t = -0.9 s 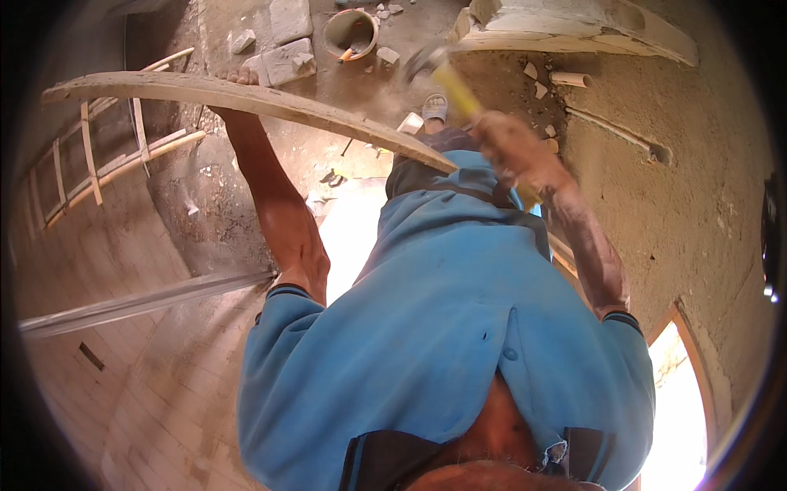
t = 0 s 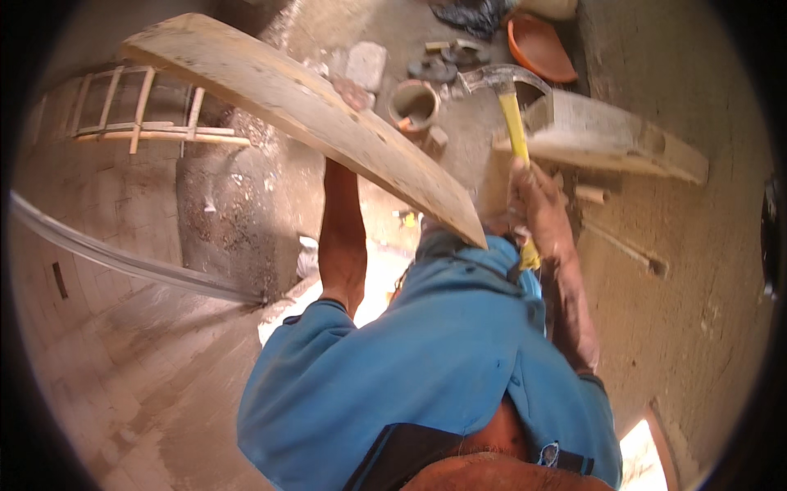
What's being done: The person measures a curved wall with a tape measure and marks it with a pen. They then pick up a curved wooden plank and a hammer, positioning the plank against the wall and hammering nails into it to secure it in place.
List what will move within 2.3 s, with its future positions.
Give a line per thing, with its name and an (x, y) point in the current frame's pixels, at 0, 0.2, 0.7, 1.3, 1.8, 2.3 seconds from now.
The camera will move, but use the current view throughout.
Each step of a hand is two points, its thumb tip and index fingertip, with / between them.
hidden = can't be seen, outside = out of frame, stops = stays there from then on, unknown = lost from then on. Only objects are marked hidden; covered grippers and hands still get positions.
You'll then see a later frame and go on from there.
wooden plank: (314, 113) (304, 63) (321, 31) (369, 126) (366, 129) (376, 135)
yellow-handled claw hammer: (516, 137) (477, 93) (447, 102) (518, 130) (538, 107) (556, 127)
left hand: (311, 94)/(330, 90) (315, 75)/(339, 65) (250, 55)/(294, 20) (293, 66)/(310, 66) (281, 67)/(311, 59) (303, 63)/(325, 58)
right hand: (514, 168)/(513, 192) (432, 171)/(472, 141) (457, 163)/(472, 145) (520, 166)/(513, 184) (541, 134)/(511, 166) (552, 148)/(522, 178)

